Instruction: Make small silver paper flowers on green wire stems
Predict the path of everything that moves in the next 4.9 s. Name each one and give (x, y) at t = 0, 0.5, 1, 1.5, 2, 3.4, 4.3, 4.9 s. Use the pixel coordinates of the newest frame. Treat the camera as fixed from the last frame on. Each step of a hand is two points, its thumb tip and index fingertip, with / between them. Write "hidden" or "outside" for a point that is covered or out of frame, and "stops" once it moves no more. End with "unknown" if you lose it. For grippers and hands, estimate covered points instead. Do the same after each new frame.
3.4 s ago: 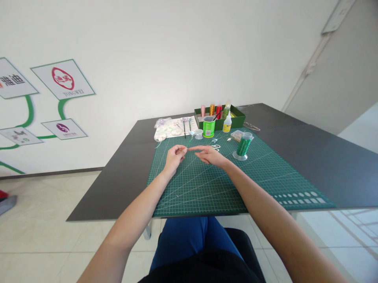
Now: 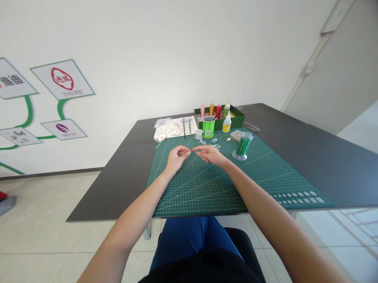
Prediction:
left hand: (192, 152)/(189, 152) (192, 151)/(189, 152) (193, 154)/(192, 155) (193, 152)/(190, 153) (191, 150)/(187, 151) (190, 149)/(188, 151) (199, 160)/(196, 161) (191, 149)/(192, 153)

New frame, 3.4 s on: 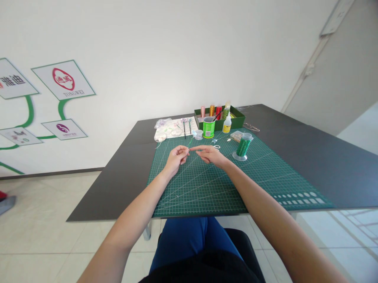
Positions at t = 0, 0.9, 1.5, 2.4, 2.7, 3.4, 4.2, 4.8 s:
silver paper flower on green wire stem: (191, 144) (198, 154) (192, 147) (189, 145) (189, 145) (195, 149) (193, 146) (193, 145)
left hand: (191, 150)/(188, 151) (199, 161)/(197, 162) (192, 149)/(192, 154) (191, 149)/(188, 151) (191, 149)/(187, 151) (191, 153)/(190, 151) (194, 151)/(193, 151) (192, 150)/(190, 150)

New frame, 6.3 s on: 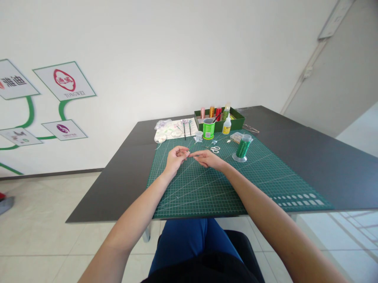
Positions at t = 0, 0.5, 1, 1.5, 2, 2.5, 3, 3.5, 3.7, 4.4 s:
silver paper flower on green wire stem: (193, 146) (192, 146) (193, 146) (193, 146) (190, 144) (190, 144) (192, 145) (192, 145) (192, 146) (185, 143)

